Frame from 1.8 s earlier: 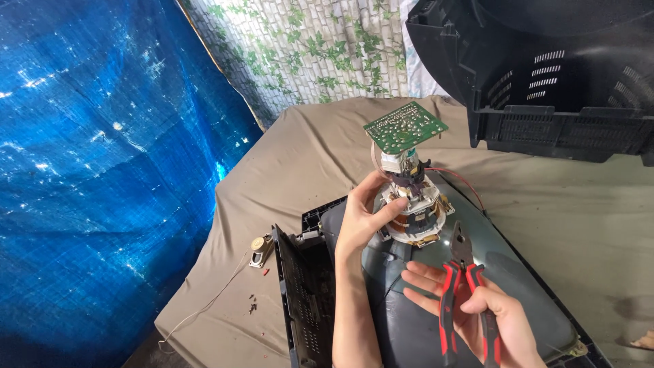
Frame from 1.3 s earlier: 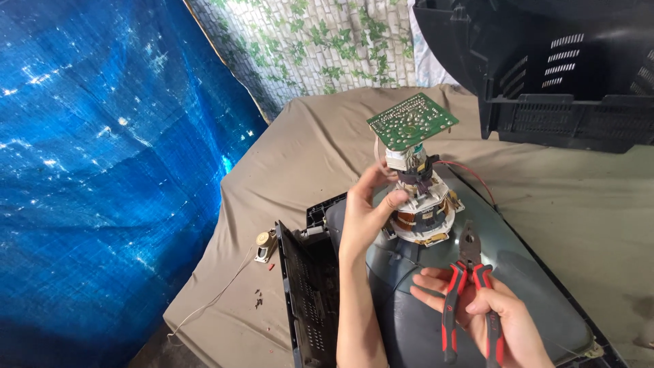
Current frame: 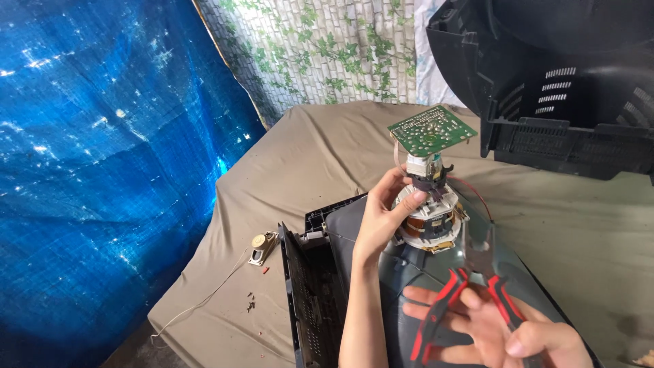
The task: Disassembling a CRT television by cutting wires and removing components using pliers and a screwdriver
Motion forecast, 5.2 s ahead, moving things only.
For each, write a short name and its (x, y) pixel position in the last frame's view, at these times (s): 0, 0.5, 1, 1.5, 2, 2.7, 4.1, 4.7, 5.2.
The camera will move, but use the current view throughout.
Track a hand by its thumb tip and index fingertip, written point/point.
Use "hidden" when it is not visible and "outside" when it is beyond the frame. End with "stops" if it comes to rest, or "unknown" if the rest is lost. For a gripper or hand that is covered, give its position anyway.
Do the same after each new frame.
red and black pliers: (476, 288) (447, 263) (449, 268) (453, 261) stops
left hand: (422, 193)/(418, 169) (422, 195)/(420, 172) (422, 193)/(422, 181) (425, 192)/(425, 184) (427, 192)/(423, 187) (427, 193)/(426, 171) (427, 192)/(426, 170) (423, 193)/(424, 166) (421, 194)/(419, 165)
right hand: (506, 348)/(433, 281) (479, 315)/(443, 287) (493, 319)/(459, 295) (491, 306)/(460, 285) (488, 295)/(464, 281) (467, 287)/(460, 279) (467, 291)/(473, 280) (460, 294)/(467, 279) (468, 294)/(471, 280)

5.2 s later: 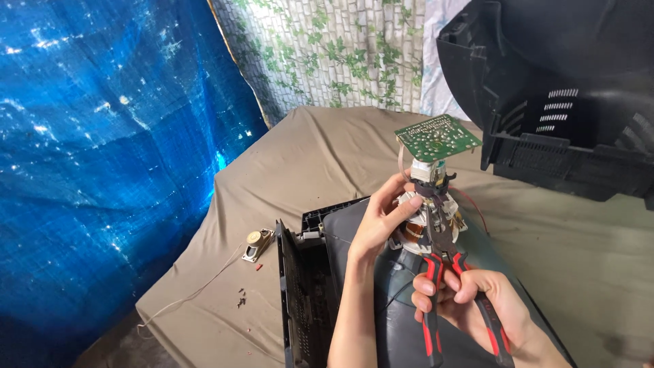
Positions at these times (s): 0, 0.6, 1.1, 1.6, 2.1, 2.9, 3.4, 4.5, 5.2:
red and black pliers: (448, 271) (460, 267) (454, 265) (457, 272) (468, 273) (466, 273) (454, 285) (444, 284) outside
left hand: (419, 200)/(419, 172) (423, 199)/(426, 177) (419, 198)/(427, 179) (426, 200)/(433, 186) (441, 199)/(443, 181) (439, 198)/(443, 180) (418, 331)/(452, 294) (428, 280)/(440, 284) (447, 362)/(470, 364)
right hand: (458, 301)/(463, 288) (486, 303)/(420, 267) (480, 297)/(427, 270) (472, 303)/(431, 274) (466, 307)/(440, 277) (473, 307)/(443, 278) (467, 312)/(432, 283) (458, 312)/(425, 285) outside/(450, 354)

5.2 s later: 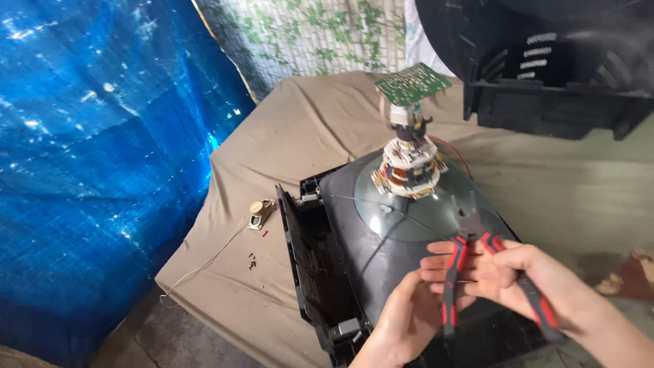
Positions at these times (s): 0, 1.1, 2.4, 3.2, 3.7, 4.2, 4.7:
red and black pliers: (480, 254) (609, 308) (594, 300) stops
small metal screw: hidden hidden outside (471, 317) (404, 206) (367, 153) (394, 164)
left hand: (431, 270)/(451, 269) outside outside (464, 343)/(456, 313) (394, 208)/(387, 206) (360, 156)/(358, 153) (387, 169)/(383, 165)
right hand: (500, 287)/(429, 252) (594, 303)/(604, 300) outside (487, 320)/(480, 315) (430, 210)/(428, 200) (411, 168)/(426, 142) (424, 160)/(431, 151)

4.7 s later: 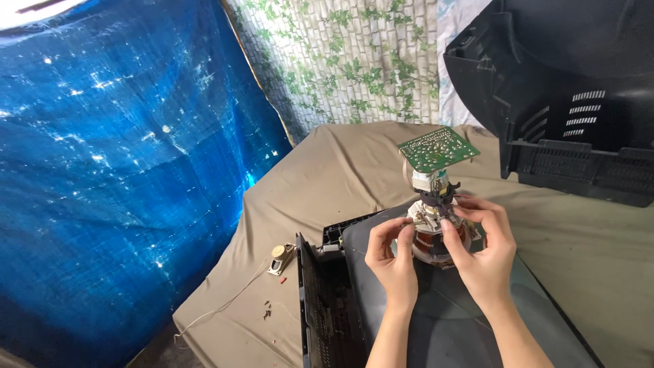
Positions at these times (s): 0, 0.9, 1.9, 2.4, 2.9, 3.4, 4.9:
left hand: (408, 226)/(404, 222) (411, 215)/(406, 213) (414, 216)/(414, 215) (413, 217)/(415, 218) (412, 220)/(413, 209) (411, 213)/(417, 221) (414, 218)/(417, 225)
right hand: (448, 221)/(456, 212) (452, 215)/(457, 215) (461, 218)/(470, 209) (469, 219)/(477, 213) stops

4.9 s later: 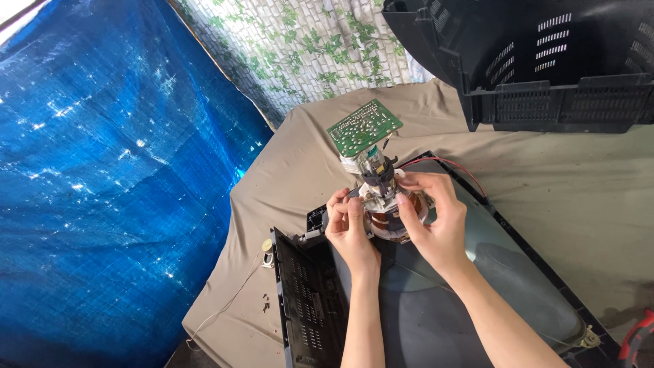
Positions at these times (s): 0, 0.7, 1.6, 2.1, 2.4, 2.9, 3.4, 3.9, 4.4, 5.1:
small metal screw: (365, 198) (348, 192) (350, 200) (357, 196) (362, 196) (360, 194) (346, 211) (355, 225) (362, 219) (374, 209)
left hand: (357, 199)/(364, 205) (343, 196)/(350, 203) (342, 199)/(343, 190) (348, 195)/(347, 191) (349, 194)/(353, 197) (346, 192)/(354, 198) (328, 205)/(339, 200) (346, 216)/(334, 196) (341, 231)/(339, 215) (343, 210)/(345, 203)
right hand: (399, 193)/(405, 182) (391, 190)/(379, 181) (390, 193)/(381, 181) (390, 195)/(378, 184) (390, 194)/(378, 183) (389, 196)/(377, 182) (397, 197)/(378, 169) (407, 217)/(410, 211) (372, 238)/(369, 229) (378, 210)/(383, 205)

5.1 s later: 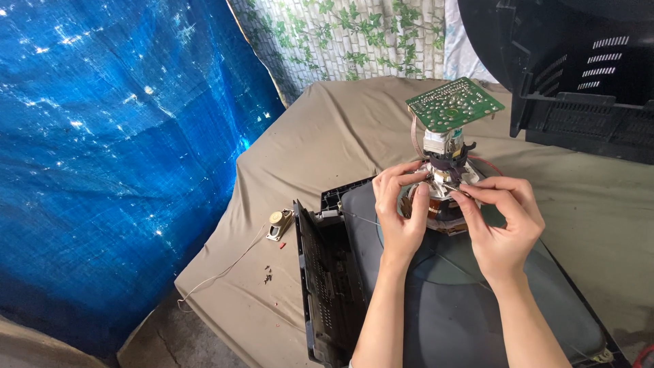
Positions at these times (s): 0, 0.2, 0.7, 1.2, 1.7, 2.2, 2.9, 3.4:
left hand: (424, 185)/(425, 178) (424, 186)/(425, 180) (423, 186)/(426, 184) (421, 186)/(424, 186) (420, 187)/(424, 184) (421, 188)/(424, 183) (425, 189)/(425, 182) (488, 278)/(493, 266)
right hand: (458, 191)/(467, 187) (455, 191)/(464, 191) (457, 190)/(466, 191) (456, 184)/(472, 193) (456, 192)/(470, 194) (447, 184)/(471, 204) (477, 191)/(481, 206) (545, 274)/(530, 276)

